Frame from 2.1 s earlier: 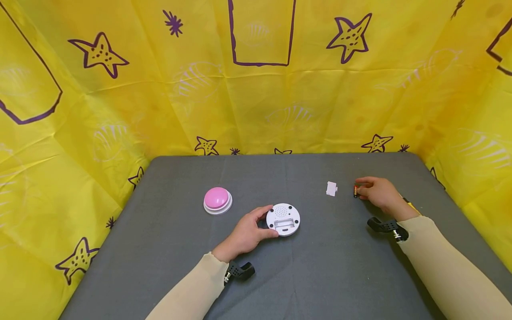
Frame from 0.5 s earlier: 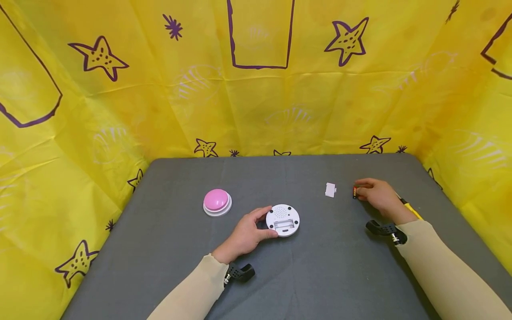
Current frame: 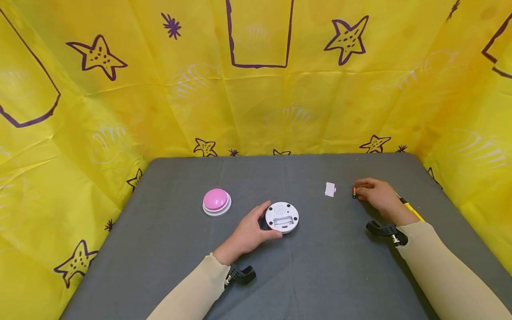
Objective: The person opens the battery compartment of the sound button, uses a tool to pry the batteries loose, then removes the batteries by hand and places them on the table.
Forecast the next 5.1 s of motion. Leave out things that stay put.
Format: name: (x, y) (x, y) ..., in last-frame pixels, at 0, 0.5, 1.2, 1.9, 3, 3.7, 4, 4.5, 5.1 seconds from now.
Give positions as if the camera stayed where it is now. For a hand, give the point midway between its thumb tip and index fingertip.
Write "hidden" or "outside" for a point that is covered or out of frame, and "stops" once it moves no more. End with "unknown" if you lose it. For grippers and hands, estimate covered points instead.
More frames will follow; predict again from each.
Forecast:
white round sound button with empty battery compartment: (282, 218) (283, 215) (280, 186) stops
left hand: (274, 219) (276, 215) (274, 187) (254, 186) (202, 201) (203, 204) (204, 205) (206, 203) (210, 202)
right hand: (354, 187) (354, 187) (356, 188) (346, 175) (248, 193) (225, 197) (222, 198) stops

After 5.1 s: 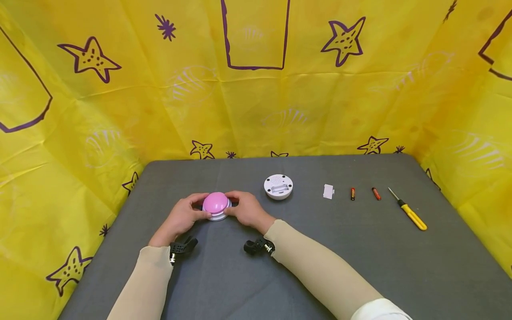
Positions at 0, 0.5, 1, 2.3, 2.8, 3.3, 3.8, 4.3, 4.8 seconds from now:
pink sound button with white base: (216, 205) (221, 210) (241, 215) (282, 227) (285, 226) (285, 225) (285, 227) (285, 231) (286, 233)
left hand: (207, 206) (212, 209) (234, 214) (273, 226) (272, 225) (272, 222) (271, 224) (273, 227) (275, 230)
right hand: (219, 204) (225, 208) (247, 213) (288, 222) (291, 224) (292, 224) (291, 227) (291, 232) (292, 234)

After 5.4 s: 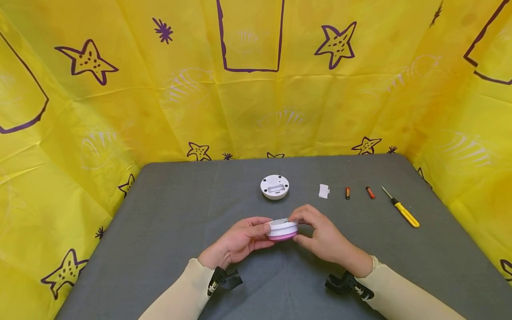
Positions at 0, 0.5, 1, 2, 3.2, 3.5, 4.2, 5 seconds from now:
white battery cover: hidden (279, 214) (283, 218) (292, 216) (294, 227) (297, 225) (290, 242) (286, 243)
left hand: (271, 227) (269, 225) (272, 228) (273, 222) (273, 223) (275, 226) (274, 227) (275, 238)
right hand: (288, 233) (289, 224) (291, 220) (295, 225) (292, 227) (295, 225) (294, 230) (292, 234)

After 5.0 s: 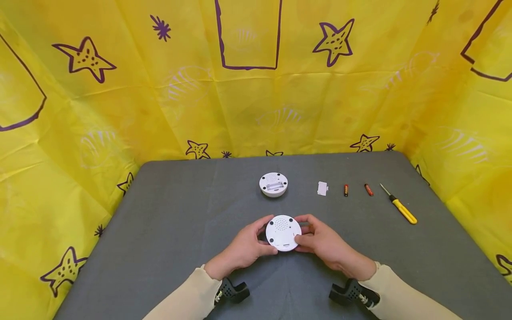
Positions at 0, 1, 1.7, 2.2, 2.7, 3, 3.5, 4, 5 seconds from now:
right hand: (291, 232) (288, 245) (289, 248) (291, 249) (291, 248) (292, 247) (292, 248) (293, 250) (286, 243)

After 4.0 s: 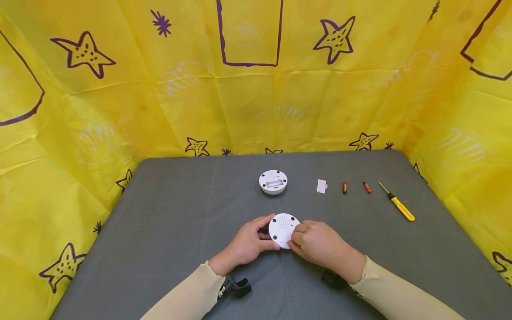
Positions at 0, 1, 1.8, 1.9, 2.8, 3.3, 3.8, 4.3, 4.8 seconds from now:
white battery cover: (285, 237) (282, 234) (283, 235) (283, 233) (282, 227) (294, 210) (321, 196) (323, 202) (322, 202)
right hand: (293, 247) (286, 240) (286, 241) (286, 240) (288, 234) (297, 212) (324, 197) (325, 202) (325, 202)

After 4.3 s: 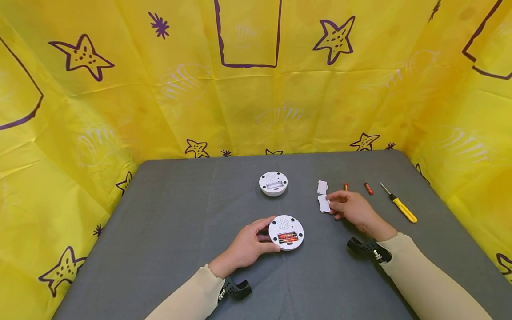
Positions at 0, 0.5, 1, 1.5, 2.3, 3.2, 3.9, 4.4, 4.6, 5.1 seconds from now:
yellow-handled screwdriver: (400, 205) (400, 205) (400, 205) (400, 205) (400, 205) (400, 205) (411, 199) (426, 188) (435, 190) (427, 190)
right hand: (326, 203) (326, 204) (326, 203) (367, 184) (424, 196) (401, 208) (413, 204) (436, 194) (448, 191) (447, 182)

